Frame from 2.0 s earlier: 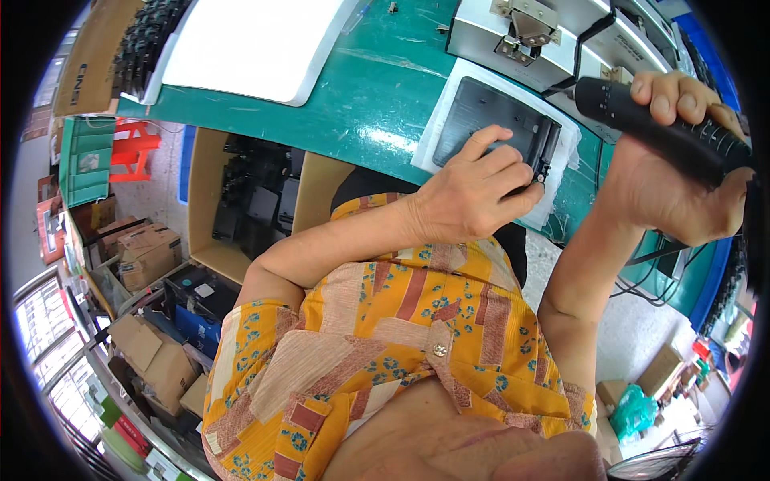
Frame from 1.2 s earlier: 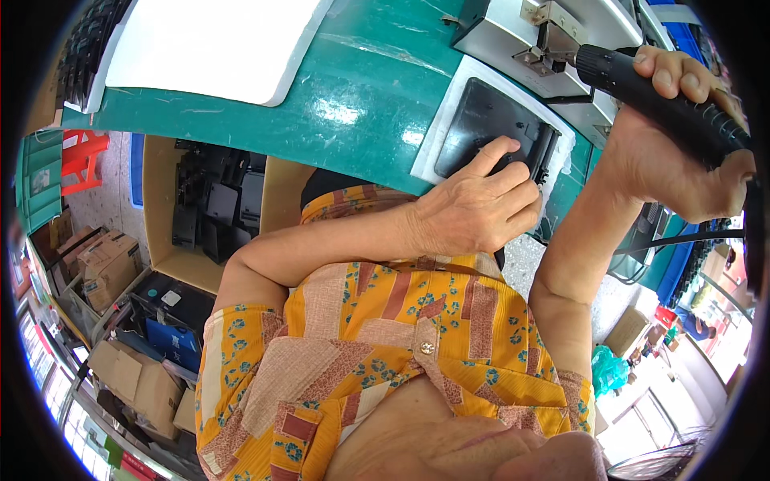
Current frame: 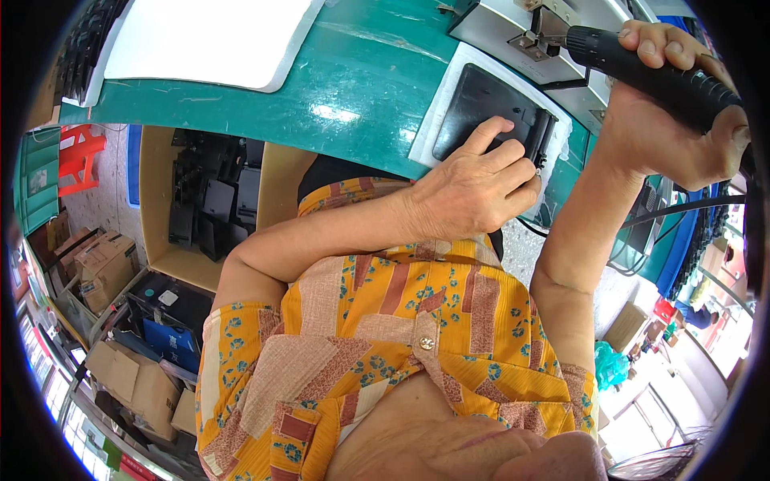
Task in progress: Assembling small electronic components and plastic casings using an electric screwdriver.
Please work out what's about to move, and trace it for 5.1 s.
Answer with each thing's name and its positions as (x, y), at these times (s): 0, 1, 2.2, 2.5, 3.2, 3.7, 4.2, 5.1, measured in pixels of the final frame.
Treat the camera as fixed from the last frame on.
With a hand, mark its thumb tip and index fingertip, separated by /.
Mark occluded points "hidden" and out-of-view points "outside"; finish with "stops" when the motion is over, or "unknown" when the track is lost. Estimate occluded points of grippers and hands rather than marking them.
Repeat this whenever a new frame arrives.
black electric screwdriver: (662, 79) (664, 86) (651, 239) (634, 249) (629, 242) (629, 244) (628, 245) (617, 273)
left hand: (517, 196)/(528, 184) (516, 196)/(530, 184) (505, 193)/(528, 180) (507, 188)/(529, 174) stops
right hand: (738, 243)/(717, 140) (736, 244)/(713, 138) (701, 323)/(700, 238) (688, 329)/(682, 258) (683, 322)/(672, 255) (683, 327)/(674, 255) (679, 332)/(673, 256) (636, 378)/(655, 265)

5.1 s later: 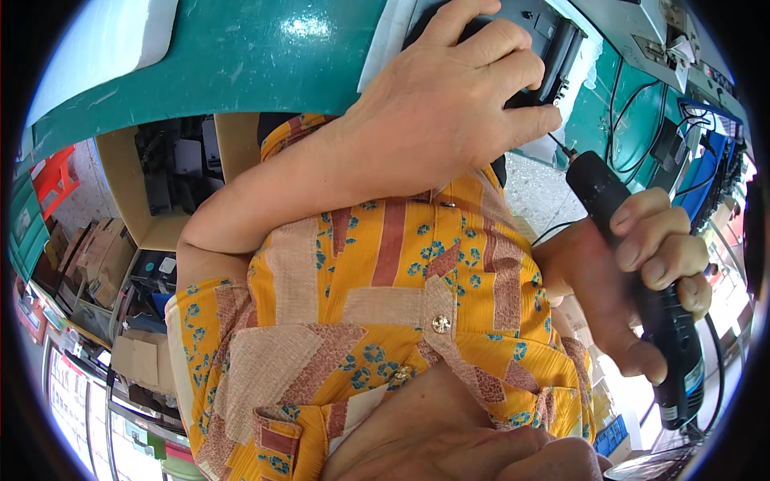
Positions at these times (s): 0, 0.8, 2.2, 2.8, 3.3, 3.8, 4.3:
black electric screwdriver: (650, 277) (666, 256) (671, 212) (680, 226) (692, 237) (687, 242) (692, 206)
left hand: (516, 125)/(545, 106) (492, 86)/(530, 81) (455, 55)/(481, 35) (489, 105)/(518, 91) (511, 134)/(545, 123) (492, 98)/(525, 76) (491, 77)/(527, 65)
right hand: (635, 406)/(697, 299) (663, 354)/(705, 265) (679, 272)/(701, 218) (685, 330)/(712, 245) (695, 352)/(727, 258) (695, 326)/(715, 248) (704, 288)/(722, 213)

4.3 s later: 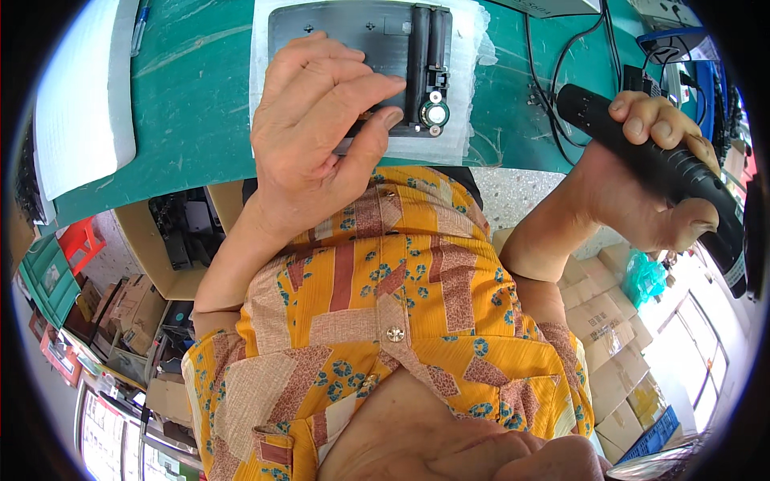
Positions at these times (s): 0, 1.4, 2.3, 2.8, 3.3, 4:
black electric screwdriver: (659, 162) (668, 154) (657, 167) (653, 185) (659, 187) (652, 186)
left hand: (379, 110)/(393, 88) (506, 72)/(495, 63) (467, 54)/(474, 46) (471, 102)/(491, 95) (466, 122)/(478, 111) (466, 138)/(473, 120)
right hand: (704, 261)/(700, 155) (722, 275)/(723, 194) (714, 261)/(722, 176) (714, 292)/(731, 241) (712, 321)/(727, 245) (710, 328)/(731, 234)

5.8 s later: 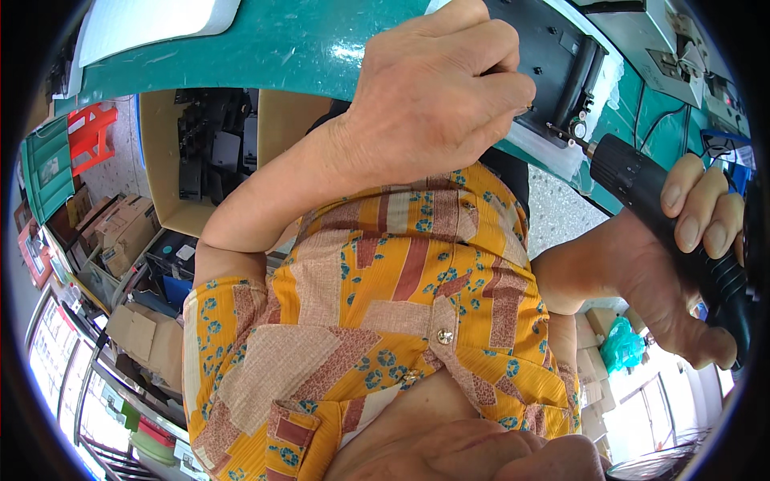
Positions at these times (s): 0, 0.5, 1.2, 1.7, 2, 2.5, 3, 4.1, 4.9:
black electric screwdriver: (681, 226) (679, 221) (680, 225) (680, 217) (676, 210) (675, 203) (676, 204) (665, 161) (704, 218)
left hand: (507, 63)/(522, 71) (496, 85)/(493, 80) (506, 96)/(535, 83) (485, 117)/(509, 108) (497, 118)/(519, 107) (499, 127)/(523, 110) (496, 138)/(517, 118) (513, 115)/(510, 109) (513, 83)/(514, 77)
right hand: (696, 388)/(738, 261) (696, 390)/(738, 255) (701, 380)/(741, 243) (688, 392)/(736, 243) (679, 399)/(734, 240) (669, 406)/(737, 234) (695, 389)/(724, 208) (733, 281)/(719, 149) (662, 219)/(678, 128)

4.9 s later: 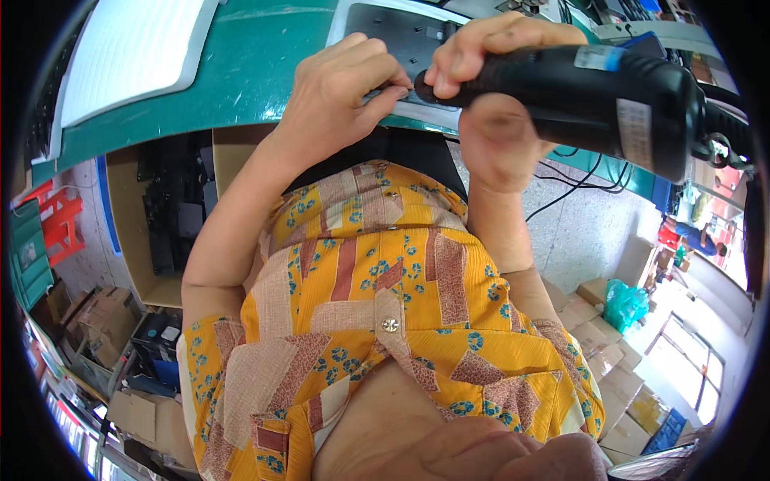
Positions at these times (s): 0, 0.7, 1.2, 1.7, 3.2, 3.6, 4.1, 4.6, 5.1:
black electric screwdriver: (571, 96) (622, 130) (587, 142) (568, 144) (545, 146) (531, 139) (570, 129) (560, 109) (542, 102)
left hand: (395, 90)/(391, 84) (371, 106)/(382, 83) (402, 135)/(418, 120) (398, 144)/(401, 130) (404, 139)/(398, 131) (403, 143)/(395, 135) (401, 134)/(398, 105) (382, 137)/(385, 118) (386, 131)/(386, 122)
right hand: (516, 118)/(507, 41) (653, 152)/(636, 100) (687, 236)/(655, 134) (681, 260)/(648, 139) (661, 281)/(624, 135) (653, 299)/(608, 116) (692, 250)/(646, 108) (682, 232)/(630, 84) (671, 220)/(605, 72)

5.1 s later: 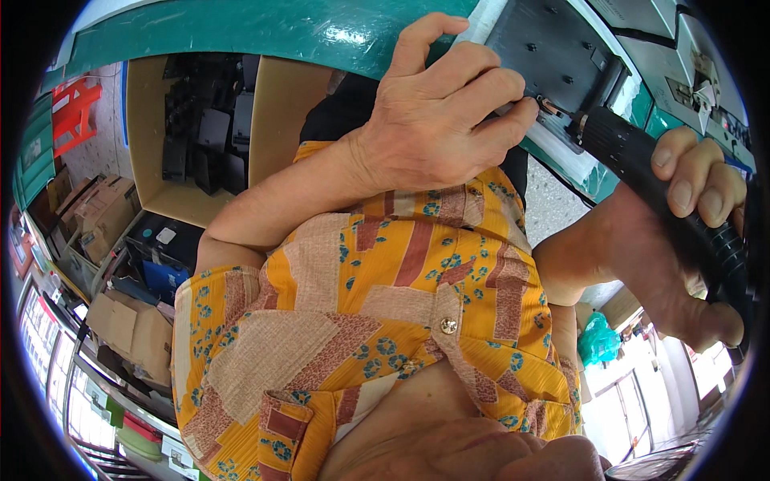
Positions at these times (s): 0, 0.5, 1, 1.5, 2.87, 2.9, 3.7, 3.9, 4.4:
black electric screwdriver: (676, 201) (676, 199) (693, 232) (692, 298) (702, 179) (702, 177) (706, 160) stops
black plastic casing: (553, 65) (553, 65) (553, 65) (553, 65) (654, 133) (652, 135) outside (399, 82) (155, 153)
left hand: (506, 120)/(515, 114) (507, 123)/(518, 117) (510, 137)/(530, 126) (510, 138)/(526, 126) (619, 187)/(618, 136) (616, 187)/(611, 133) outside (254, 106)/(279, 47) (155, 179)/(155, 174)
right hand: (702, 358)/(734, 229) (686, 382)/(731, 236) (687, 410)/(742, 251) (629, 453)/(737, 284) (742, 205)/(727, 166) (743, 203)/(729, 167) unknown

